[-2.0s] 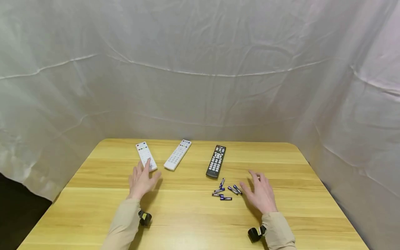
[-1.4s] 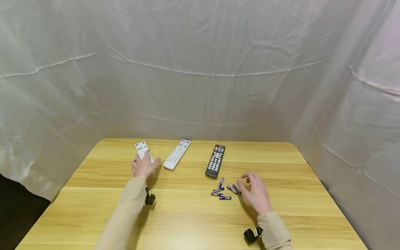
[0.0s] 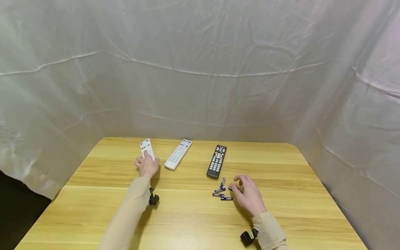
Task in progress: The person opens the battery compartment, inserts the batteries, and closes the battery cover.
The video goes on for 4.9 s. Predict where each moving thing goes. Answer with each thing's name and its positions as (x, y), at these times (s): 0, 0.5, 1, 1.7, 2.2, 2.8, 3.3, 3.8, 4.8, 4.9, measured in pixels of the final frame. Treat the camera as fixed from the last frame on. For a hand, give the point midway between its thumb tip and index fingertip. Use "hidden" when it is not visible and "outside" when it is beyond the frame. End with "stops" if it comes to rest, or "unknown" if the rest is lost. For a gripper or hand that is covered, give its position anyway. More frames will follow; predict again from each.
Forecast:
white remote control: (148, 152) (153, 153) (158, 157) (170, 171) (170, 173) (170, 174) (173, 177) (178, 179) (192, 185) (192, 186)
white battery cover: hidden hidden hidden hidden hidden (180, 187) (181, 189) (185, 193) (199, 198) (200, 199)
left hand: (152, 154) (153, 156) (157, 161) (168, 172) (171, 171) (171, 173) (171, 172) (175, 173) (188, 178) (188, 179)
right hand: (233, 183) (233, 183) (233, 183) (233, 183) (233, 183) (233, 184) (233, 184) (233, 183) (224, 187) (221, 188)

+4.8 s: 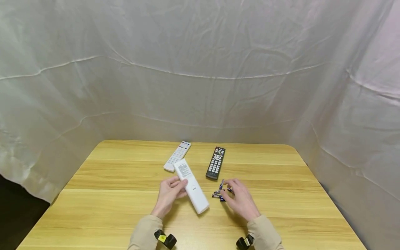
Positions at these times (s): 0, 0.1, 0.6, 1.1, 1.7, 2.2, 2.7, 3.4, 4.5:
right hand: (223, 188) (220, 189) (206, 193) (201, 193) (197, 196) (198, 196) (198, 197) (198, 198) (201, 199)

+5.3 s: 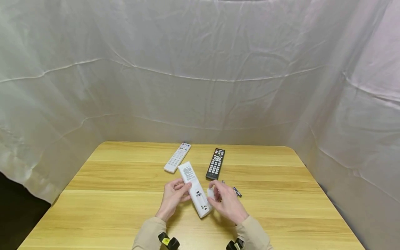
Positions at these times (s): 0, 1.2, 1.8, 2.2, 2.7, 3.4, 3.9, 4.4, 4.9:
white battery cover: (211, 194) (238, 184) (247, 184) (249, 185) (251, 185) (251, 186) (252, 187) stops
right hand: (210, 194) (237, 184) (246, 184) (248, 186) (251, 186) (251, 186) (239, 185) (235, 188) (236, 190)

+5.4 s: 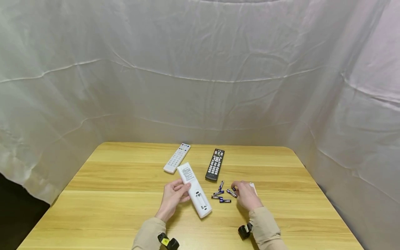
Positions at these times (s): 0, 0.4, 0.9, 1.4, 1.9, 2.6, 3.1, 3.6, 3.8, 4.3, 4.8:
blue and silver battery: (235, 188) (236, 188) (234, 184) (227, 187) (218, 190) (206, 196) (202, 198) (200, 198) (200, 199) hidden hidden
right hand: (236, 191) (236, 191) (233, 185) (226, 187) (216, 191) (205, 197) (201, 198) stops

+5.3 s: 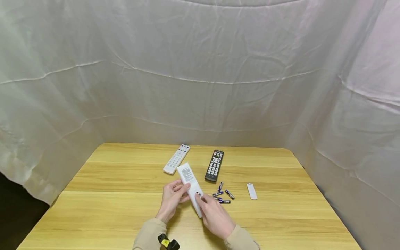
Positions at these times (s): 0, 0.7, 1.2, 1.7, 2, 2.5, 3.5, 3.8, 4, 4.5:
right hand: (199, 202) (199, 203) (199, 204) (198, 204) (199, 203) (207, 199) (231, 193) (232, 194) stops

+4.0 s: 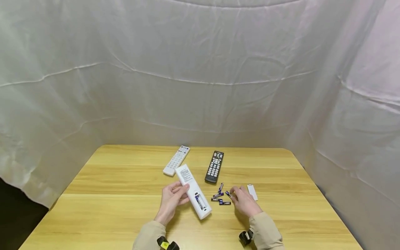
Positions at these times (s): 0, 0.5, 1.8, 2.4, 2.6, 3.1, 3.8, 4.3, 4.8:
blue and silver battery: (229, 195) (230, 195) (231, 194) (232, 192) (233, 192) (232, 194) (232, 189) (229, 189) (222, 189)
right hand: (233, 196) (234, 198) (236, 193) (234, 192) (235, 193) (233, 194) (231, 191) (227, 191) (222, 190)

